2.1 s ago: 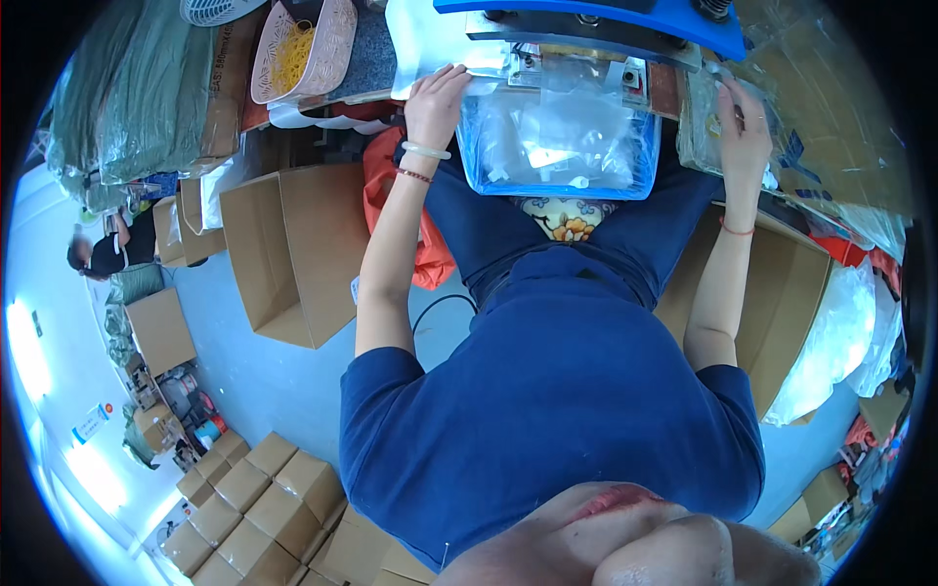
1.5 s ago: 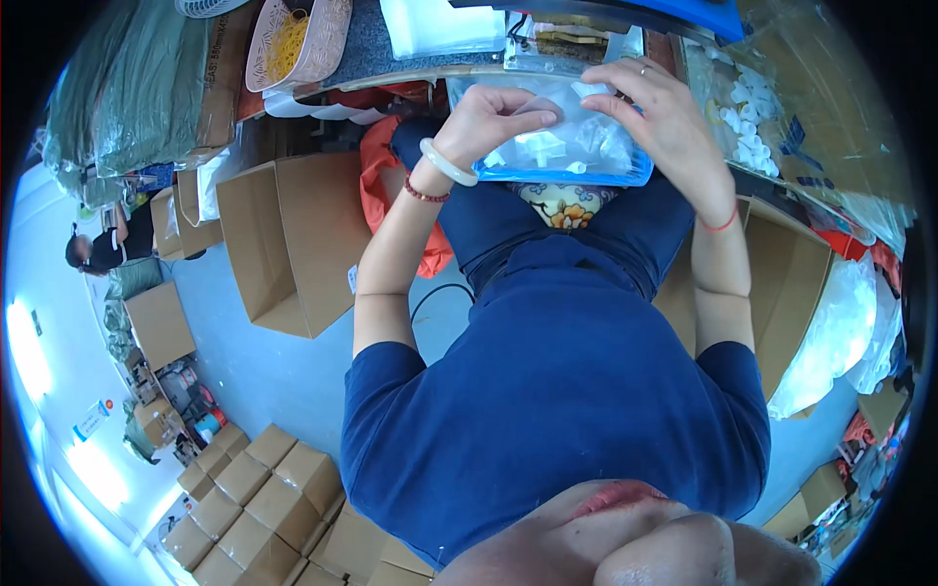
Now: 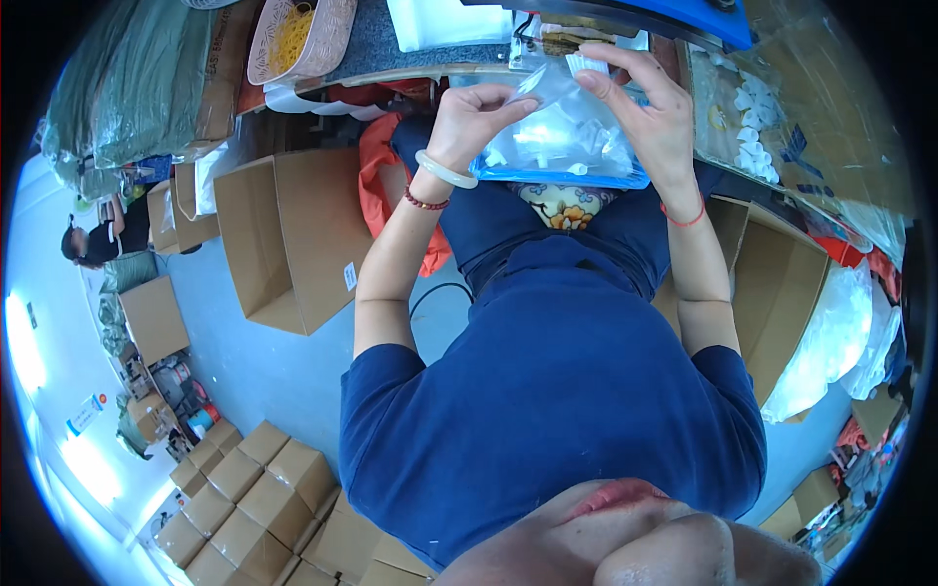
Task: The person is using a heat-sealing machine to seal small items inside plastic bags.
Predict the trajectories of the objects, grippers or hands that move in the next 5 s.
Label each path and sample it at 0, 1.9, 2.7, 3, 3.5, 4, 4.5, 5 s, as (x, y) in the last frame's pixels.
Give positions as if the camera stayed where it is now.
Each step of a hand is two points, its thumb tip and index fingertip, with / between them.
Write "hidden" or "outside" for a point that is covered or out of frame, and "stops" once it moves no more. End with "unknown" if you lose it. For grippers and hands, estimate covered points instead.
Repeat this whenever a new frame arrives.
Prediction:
clear plastic pouch: hidden (448, 15) (535, 76) (561, 110) (581, 131) (588, 98) (587, 92) hidden
white plastic spout: hidden hidden (616, 104) (596, 86) (601, 93) (598, 49) hidden hidden
white plastic spout: hidden hidden hidden hidden hidden hidden (727, 95) (600, 86)
left hand: (530, 106)/(530, 98) (491, 18)/outside (512, 92)/(508, 82) (542, 109)/(544, 101) (560, 123)/(563, 122) (573, 75)/(585, 75) (469, 68)/(462, 49) (471, 65)/(475, 53)
right hand: (586, 79)/(589, 50) (715, 81)/(719, 66) (618, 114)/(619, 94) (605, 91)/(605, 66) (601, 98)/(599, 79) (715, 76)/(722, 66) (712, 91)/(726, 78) (606, 103)/(607, 82)

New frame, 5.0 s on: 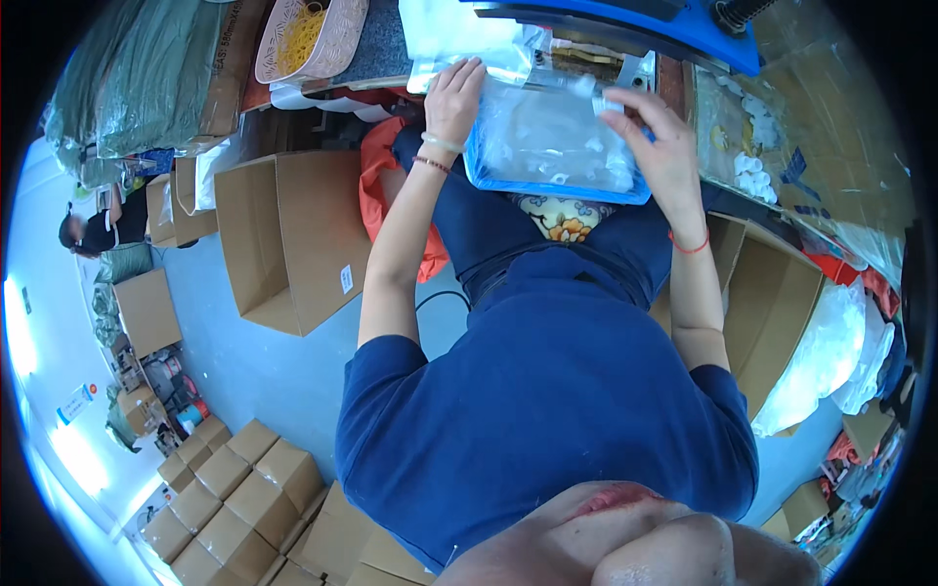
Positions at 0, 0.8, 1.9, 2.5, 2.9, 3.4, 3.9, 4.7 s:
clear plastic pouch: (472, 64) (567, 119) (590, 106) hidden hidden hidden hidden hidden
clear plastic pouch: hidden hidden (486, 70) (581, 150) (588, 142) (588, 137) (597, 119) (579, 110)
white plastic spout: hidden hidden (727, 108) (609, 115) (616, 103) (604, 80) (608, 71) (592, 63)
left hand: (479, 75)/(484, 64) (551, 126)/(552, 115) (485, 82)/(483, 71) (569, 150)/(570, 144) (570, 151)/(569, 146) (577, 126)/(587, 129) (581, 89)/(590, 92) (497, 100)/(495, 90)
right hand: (612, 121)/(613, 100) (613, 117)/(612, 94) (710, 109)/(724, 96) (609, 123)/(603, 92) (613, 116)/(612, 86) (662, 104)/(658, 80) (710, 100)/(720, 92) (607, 140)/(607, 118)

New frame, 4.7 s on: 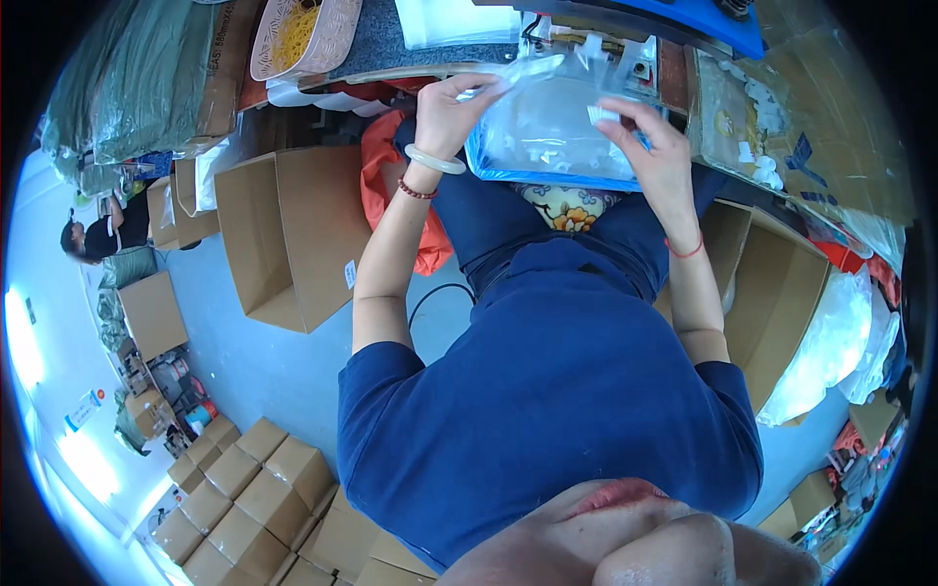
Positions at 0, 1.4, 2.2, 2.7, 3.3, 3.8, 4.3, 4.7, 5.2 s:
clear plastic pouch: (519, 73) (588, 93) hidden hidden hidden hidden hidden hidden hidden
clear plastic pouch: hidden (460, 47) (584, 134) (591, 95) (589, 93) hidden hidden hidden hidden
clear plastic pouch: hidden hidden hidden hidden (511, 67) (571, 133) (582, 92) (588, 94) hidden
clear plastic pouch: hidden hidden hidden hidden hidden hidden hidden (455, 25) (462, 62)
white plastic spout: hidden (725, 77) (604, 107) (596, 47) hidden hidden hidden hidden hidden
white plastic spout: hidden hidden hidden hidden (642, 111) (602, 104) (595, 48) hidden hidden
left hand: (496, 89)/(494, 79) (486, 70)/(483, 53) (569, 130)/(577, 129) (554, 65)/(557, 65) (495, 86)/(490, 77) (564, 127)/(572, 130) (542, 62)/(547, 61) (484, 34)/(467, 5) (470, 70)/(471, 59)
right hand: (610, 127)/(609, 104) (722, 93)/(721, 75) (614, 100)/(608, 80) (709, 74)/(709, 56) (647, 115)/(651, 91) (610, 109)/(605, 85) (725, 106)/(724, 89) (732, 101)/(737, 92) (679, 112)/(684, 93)

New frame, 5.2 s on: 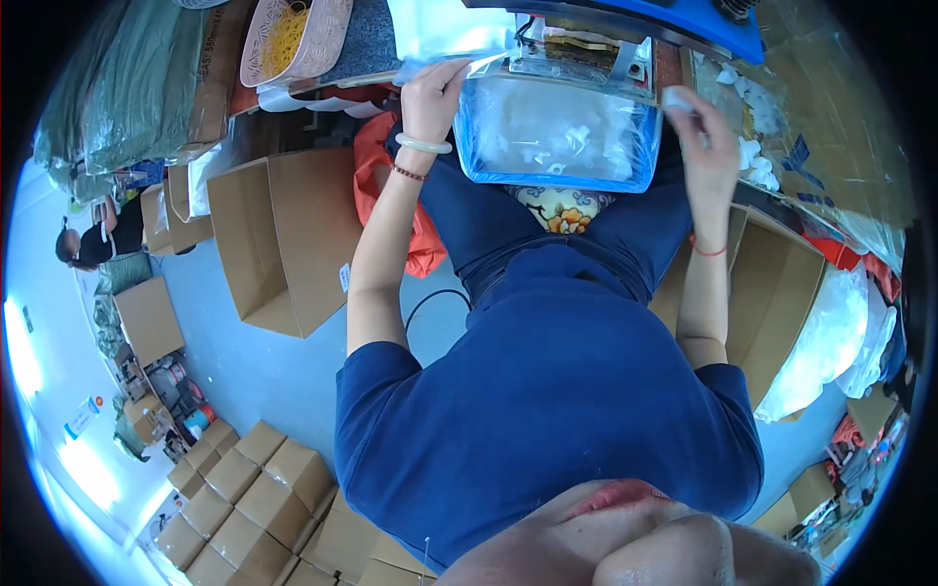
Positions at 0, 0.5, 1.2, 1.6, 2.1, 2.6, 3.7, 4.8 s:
clear plastic pouch: (454, 64) (542, 100) (582, 99) (576, 104) (568, 102) (535, 128) (578, 215) (480, 160)
white plastic spout: (676, 100) (620, 76) (596, 48) (571, 60) (544, 74) (523, 86) (599, 134) (444, 120)
left hand: (462, 73)/(463, 61) (537, 110)/(533, 98) (566, 75)/(582, 79) (555, 86)/(567, 88) (535, 106)/(541, 102) (483, 120)/(483, 118) (560, 147)/(568, 144) (448, 141)/(459, 136)
right hand: (675, 114)/(680, 95) (615, 97)/(617, 68) (663, 106)/(663, 89) (612, 156)/(614, 153) (591, 128)/(595, 123) (590, 139)/(588, 116) (630, 137)/(599, 151) (592, 140)/(584, 129)

